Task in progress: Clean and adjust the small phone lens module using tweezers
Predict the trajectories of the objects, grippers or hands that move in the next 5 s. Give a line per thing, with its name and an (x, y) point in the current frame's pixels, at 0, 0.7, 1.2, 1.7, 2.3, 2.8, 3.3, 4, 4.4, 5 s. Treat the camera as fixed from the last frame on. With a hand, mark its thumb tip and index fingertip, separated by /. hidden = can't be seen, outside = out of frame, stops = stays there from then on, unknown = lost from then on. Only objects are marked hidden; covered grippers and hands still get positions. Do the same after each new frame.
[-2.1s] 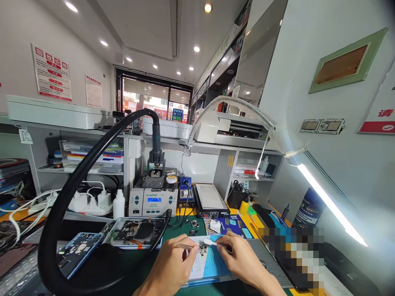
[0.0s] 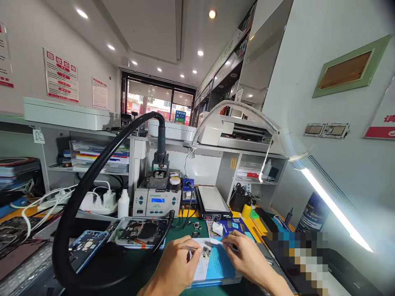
metal tweezers: (189, 248) (189, 248) (189, 248) (188, 248) (188, 249) (189, 248) (190, 248) (184, 241) (185, 241) (181, 234)
white cleaning toothbrush: (221, 243) (216, 241) (214, 242) (215, 247) (217, 253) (240, 230) (239, 205) (237, 184) (237, 185) hidden
left hand: (198, 245)/(198, 261) (198, 246)/(199, 261) (198, 246)/(199, 261) (198, 247)/(200, 261) (198, 247)/(199, 262) (198, 246)/(200, 262) (199, 246)/(200, 260) (195, 238)/(197, 247) (194, 238)/(197, 246) (191, 231)/(191, 234)

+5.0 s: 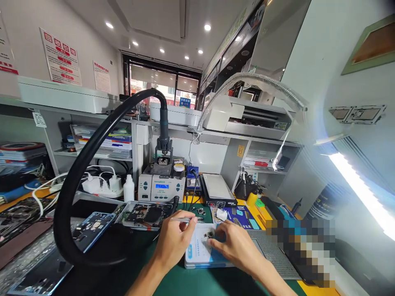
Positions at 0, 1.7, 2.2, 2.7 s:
metal tweezers: (186, 220) (207, 230) stops
small phone lens module: (210, 234) (210, 199) (210, 202) (203, 213)
right hand: (213, 239)/(217, 237) (214, 203)/(214, 202) (214, 207)/(214, 205) (209, 218)/(208, 216)

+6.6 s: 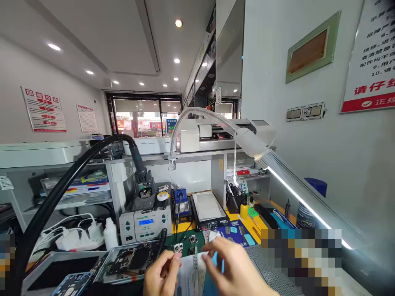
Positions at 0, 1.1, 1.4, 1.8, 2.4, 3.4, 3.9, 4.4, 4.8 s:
left hand: (185, 254)/(183, 271) (176, 256)/(179, 271) (176, 255)/(177, 274) (173, 255)/(175, 267) (182, 259)/(183, 275) (173, 255)/(177, 274) (174, 261)/(177, 278) (177, 265)/(181, 279) (178, 264)/(184, 277)
right hand: (203, 253)/(200, 255) (214, 242)/(211, 244) (213, 240)/(211, 241) (213, 238)/(213, 241) (241, 205)/(241, 209) (213, 180)/(216, 176) (184, 254)/(187, 259) (182, 255)/(183, 256) (181, 254)/(185, 256)

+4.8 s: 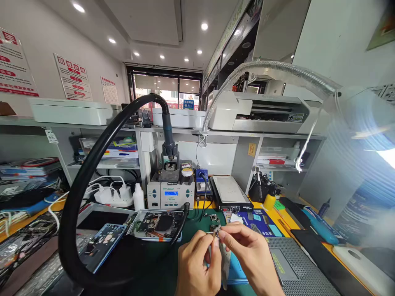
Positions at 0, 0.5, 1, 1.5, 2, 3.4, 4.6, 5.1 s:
left hand: (213, 241)/(220, 254) (215, 242)/(221, 256) (216, 238)/(221, 255) (217, 243)/(219, 259) (217, 243)/(222, 257) (219, 242)/(224, 261) (217, 248)/(220, 262) (218, 242)/(221, 258)
right hand: (220, 233)/(220, 235) (221, 234)/(225, 239) (226, 230)/(223, 239) (226, 234)/(224, 240) (224, 235)/(225, 242) (228, 232)/(223, 244) (227, 235)/(224, 240) (226, 241)/(222, 237)

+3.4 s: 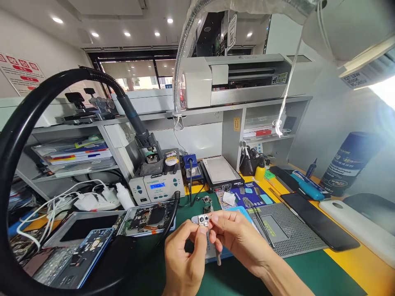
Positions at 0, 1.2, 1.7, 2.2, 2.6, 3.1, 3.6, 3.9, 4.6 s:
right hand: (211, 216)/(208, 228) (210, 220)/(209, 224) (212, 225)/(207, 222) (212, 222)/(209, 221) (211, 221)/(209, 221) (209, 215)/(206, 227) stops

